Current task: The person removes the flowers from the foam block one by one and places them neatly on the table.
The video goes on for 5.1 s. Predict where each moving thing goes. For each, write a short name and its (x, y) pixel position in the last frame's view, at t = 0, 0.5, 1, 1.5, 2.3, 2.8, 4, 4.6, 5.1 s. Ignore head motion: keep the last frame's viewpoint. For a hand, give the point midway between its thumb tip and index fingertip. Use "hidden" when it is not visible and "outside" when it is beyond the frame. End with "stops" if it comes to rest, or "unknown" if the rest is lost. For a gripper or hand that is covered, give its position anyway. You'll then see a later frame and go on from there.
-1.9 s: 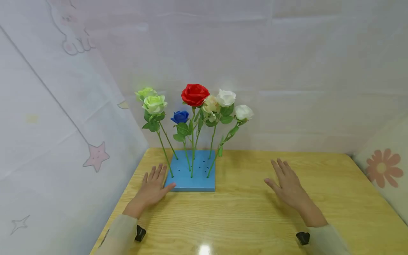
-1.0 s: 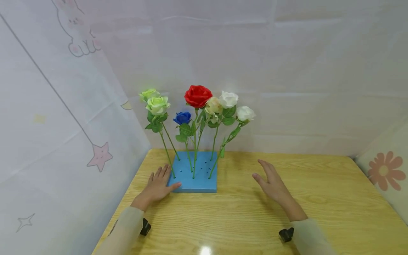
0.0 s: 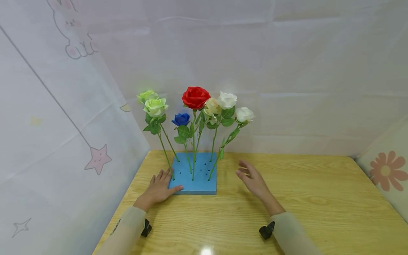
white rose: (230, 138) (230, 138) (230, 138) (228, 139) (230, 139) (234, 135) (243, 133) (245, 141) (243, 148)
right hand: (232, 165) (222, 165) (213, 164) (209, 167) (207, 168) (210, 162) (226, 166) (231, 172) (232, 177)

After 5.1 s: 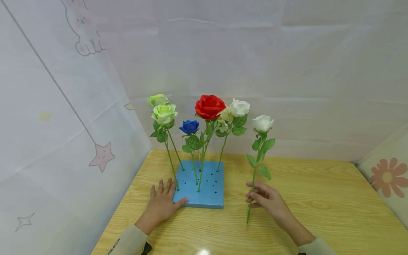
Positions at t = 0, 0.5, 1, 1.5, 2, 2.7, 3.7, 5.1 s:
white rose: (258, 160) (254, 167) (250, 173) (247, 178) (244, 183) (239, 186) (241, 185) (243, 183)
right hand: (243, 188) (241, 192) (239, 197) (238, 200) (236, 202) (231, 203) (231, 202) (230, 187)

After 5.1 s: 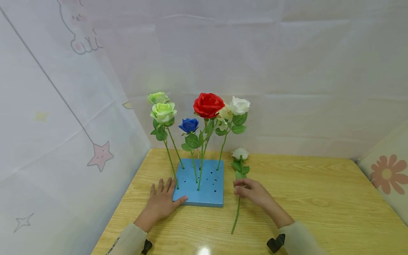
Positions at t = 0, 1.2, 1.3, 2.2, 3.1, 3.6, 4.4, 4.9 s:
right hand: (230, 185) (215, 181) (214, 180) (203, 180) (196, 179) (194, 179) stops

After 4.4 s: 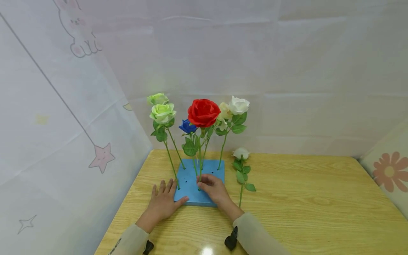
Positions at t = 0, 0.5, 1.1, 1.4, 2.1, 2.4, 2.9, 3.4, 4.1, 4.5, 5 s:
red rose: (201, 144) (204, 139) (210, 130) (210, 133) (218, 137) (224, 139) (237, 141) (248, 145) (260, 150) (266, 155) (272, 164)
right hand: (192, 181) (192, 178) (197, 177) (201, 179) (210, 184) (215, 186) (226, 187) (237, 190) (250, 194) (256, 195) (264, 200)

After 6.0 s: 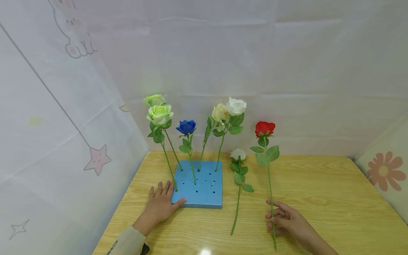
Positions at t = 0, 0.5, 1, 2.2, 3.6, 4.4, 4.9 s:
red rose: (269, 178) (267, 183) (265, 186) (262, 193) (258, 192) stops
right hand: (264, 210) (264, 212) (264, 214) (262, 219) (255, 206) (239, 195) (228, 191)

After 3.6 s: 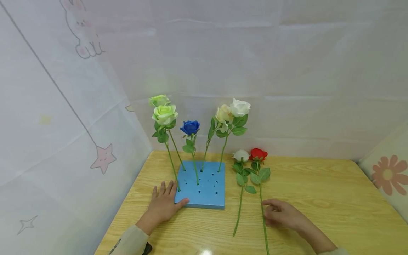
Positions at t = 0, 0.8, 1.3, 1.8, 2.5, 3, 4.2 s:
right hand: (257, 208) (241, 196) (231, 191) (220, 187) (207, 179) (198, 175) (179, 166)

